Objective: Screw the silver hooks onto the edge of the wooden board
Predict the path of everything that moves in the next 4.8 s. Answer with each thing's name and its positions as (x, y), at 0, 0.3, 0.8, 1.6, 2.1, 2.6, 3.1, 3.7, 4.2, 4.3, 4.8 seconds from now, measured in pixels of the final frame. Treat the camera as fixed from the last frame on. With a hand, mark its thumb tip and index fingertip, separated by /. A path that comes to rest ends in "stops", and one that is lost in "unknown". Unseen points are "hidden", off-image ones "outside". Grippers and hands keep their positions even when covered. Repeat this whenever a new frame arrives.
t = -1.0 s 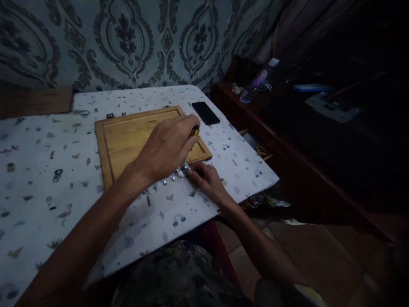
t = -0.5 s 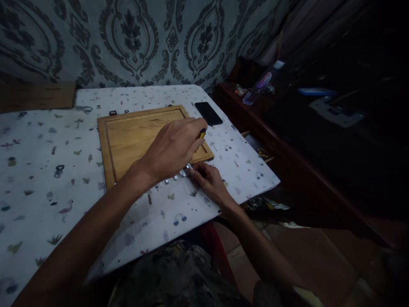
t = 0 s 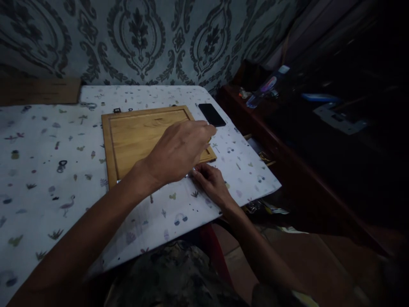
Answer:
small yellow and black screwdriver: hidden hidden hidden hidden hidden hidden (210, 142) (198, 142) hidden hidden hidden
left hand: (203, 142)/(207, 146) (205, 145)/(210, 147) (205, 144)/(212, 144) (205, 143)/(214, 144) (204, 144)/(212, 145) (205, 142)/(210, 145) (207, 144)/(208, 148) (201, 141)/(198, 144) (200, 142)/(205, 147) stops

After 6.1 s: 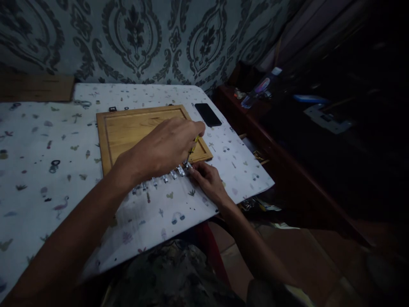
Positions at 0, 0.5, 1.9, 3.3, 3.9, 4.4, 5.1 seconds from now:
left hand: (194, 139)/(200, 142) (201, 144)/(204, 146) (203, 140)/(203, 140) (207, 139)/(203, 136) (210, 140)/(202, 137) (202, 139)/(199, 139) (206, 144)/(201, 139)

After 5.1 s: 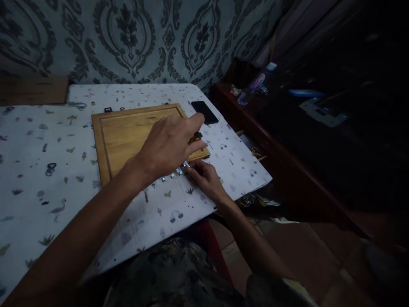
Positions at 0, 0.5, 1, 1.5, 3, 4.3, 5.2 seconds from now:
small yellow and black screwdriver: (195, 141) (192, 138) (193, 140) (188, 139) (194, 141) (201, 142) (204, 140)
left hand: (201, 141)/(196, 137) (196, 137)/(193, 130) (194, 140)/(196, 137) (192, 134)/(191, 132) (202, 138)/(192, 136) (213, 142)/(204, 136) (205, 138)/(211, 132)

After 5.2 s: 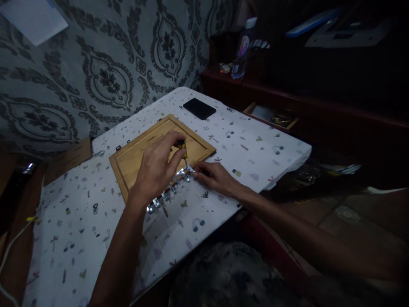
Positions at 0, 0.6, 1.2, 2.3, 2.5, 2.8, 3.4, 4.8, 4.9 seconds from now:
small yellow and black screwdriver: (183, 151) (180, 155) stops
left hand: (184, 149)/(187, 141) (183, 148)/(185, 144) (181, 149)/(184, 144) (180, 151)/(185, 145) (184, 150)/(186, 146) (181, 147)/(187, 146) (184, 146)/(181, 146) stops

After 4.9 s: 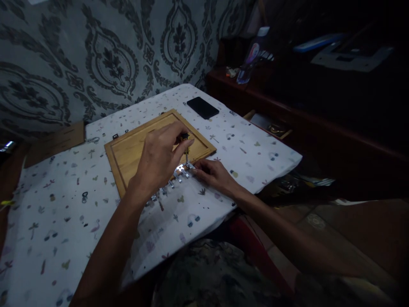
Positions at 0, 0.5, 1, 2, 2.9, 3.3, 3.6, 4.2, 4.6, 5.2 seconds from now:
left hand: (192, 138)/(189, 140) (190, 140)/(189, 142) (194, 142)/(197, 140) (194, 141)/(198, 139) (190, 140)/(194, 141) (191, 142)/(196, 143) (190, 141)/(194, 137) (187, 140)/(195, 138) (186, 139)/(192, 135) (188, 139)/(189, 139)

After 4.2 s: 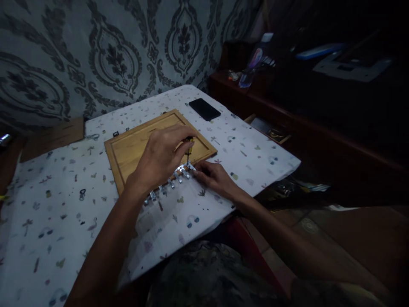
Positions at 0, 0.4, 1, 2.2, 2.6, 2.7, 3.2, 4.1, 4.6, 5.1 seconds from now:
left hand: (191, 141)/(199, 139) (190, 139)/(196, 136) (192, 140)/(193, 140) (191, 139)/(187, 142) (191, 141)/(189, 144) (191, 142)/(192, 145) (197, 140)/(198, 142) (195, 141)/(200, 141) (190, 140)/(202, 138) (189, 137)/(195, 136)

